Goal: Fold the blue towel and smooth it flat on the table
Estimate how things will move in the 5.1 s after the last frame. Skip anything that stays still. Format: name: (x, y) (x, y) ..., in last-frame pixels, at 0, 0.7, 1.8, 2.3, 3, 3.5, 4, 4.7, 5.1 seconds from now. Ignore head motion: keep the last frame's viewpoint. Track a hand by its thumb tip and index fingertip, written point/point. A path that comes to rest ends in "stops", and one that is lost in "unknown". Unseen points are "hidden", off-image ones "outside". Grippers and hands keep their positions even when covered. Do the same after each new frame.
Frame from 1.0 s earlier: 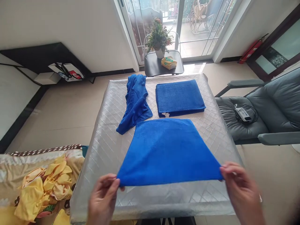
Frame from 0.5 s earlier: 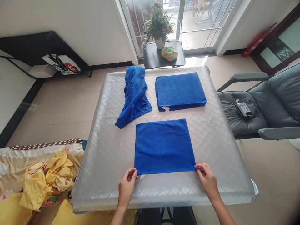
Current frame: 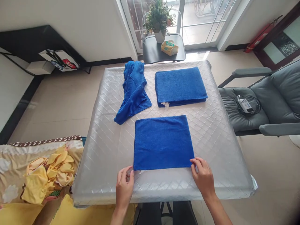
left hand: (134, 170)/(134, 166) (162, 159)/(160, 148) (179, 147)/(173, 135) (146, 156)/(136, 146) (187, 137)/(182, 126) (140, 148)/(130, 140) (189, 130)/(185, 119) (145, 129)/(138, 121) (163, 125)/(159, 117)
right hand: (193, 163)/(190, 160) (183, 157)/(186, 146) (182, 143)/(185, 132) (182, 141)/(184, 130) (181, 135)/(182, 124) (180, 132)/(183, 122) (179, 129)/(179, 118) (179, 126)/(181, 116) (179, 125)/(181, 114)

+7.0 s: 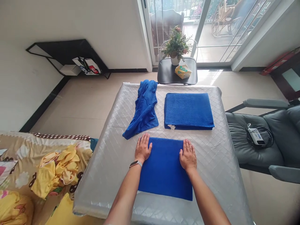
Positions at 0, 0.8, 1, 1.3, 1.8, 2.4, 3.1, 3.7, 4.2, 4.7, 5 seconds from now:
left hand: (151, 143)/(150, 134) (151, 143)/(149, 134) (151, 143)/(149, 133) (151, 143)/(149, 134) (158, 142)/(155, 132) (185, 152)/(187, 141) (162, 148)/(159, 138) (151, 147)/(148, 138) (151, 147)/(148, 138) (185, 158)/(186, 148) (172, 156)/(172, 146)
right hand: (182, 149)/(185, 139) (183, 149)/(185, 139) (182, 149)/(185, 139) (182, 149)/(185, 139) (181, 150)/(184, 140) (182, 151)/(182, 140) (182, 149)/(184, 140) (182, 150)/(184, 140) (178, 159)/(182, 149) (178, 160)/(179, 150) (179, 159)/(182, 149)

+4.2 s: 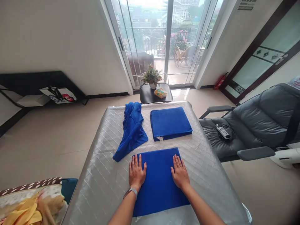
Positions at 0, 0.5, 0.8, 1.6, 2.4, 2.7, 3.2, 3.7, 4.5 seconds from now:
left hand: (145, 163)/(140, 155) (178, 164)/(176, 154) (166, 166)/(164, 156) (140, 184)/(135, 174) (176, 181)/(172, 170) (148, 192)/(141, 182) (144, 195)/(138, 185) stops
right hand: (172, 167)/(173, 157) (172, 169)/(171, 158) (173, 168)/(173, 157) (176, 176)/(178, 164) (178, 181)/(178, 168) (178, 180)/(179, 168) (179, 185)/(180, 173) (180, 192)/(181, 180) (179, 192)/(180, 179)

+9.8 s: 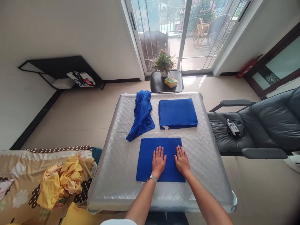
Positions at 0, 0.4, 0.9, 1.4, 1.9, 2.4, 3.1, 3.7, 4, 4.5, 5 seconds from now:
left hand: (164, 157)/(163, 149) (142, 158)/(137, 150) (170, 147)/(170, 139) (148, 148)/(147, 140) (148, 149)/(147, 140) (148, 148)/(147, 140) (149, 147)/(147, 140) (149, 153)/(148, 146) (153, 154)/(152, 148) (157, 155)/(157, 149) (177, 174)/(178, 166)
right hand: (176, 156)/(176, 148) (176, 154)/(176, 145) (175, 148)/(175, 140) (174, 147)/(175, 139) (174, 148)/(175, 139) (174, 148)/(175, 139) (174, 147)/(174, 138) (174, 148)/(174, 140) (174, 148)/(174, 141) (173, 170)/(175, 160) (175, 174)/(177, 165)

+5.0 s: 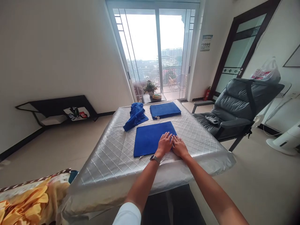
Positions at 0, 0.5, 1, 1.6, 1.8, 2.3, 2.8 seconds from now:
left hand: (173, 139)/(172, 134) (159, 144)/(155, 138) (150, 152)/(145, 144) (151, 154)/(145, 147) (167, 150)/(163, 141) (163, 148)/(160, 142) (147, 152)/(141, 146)

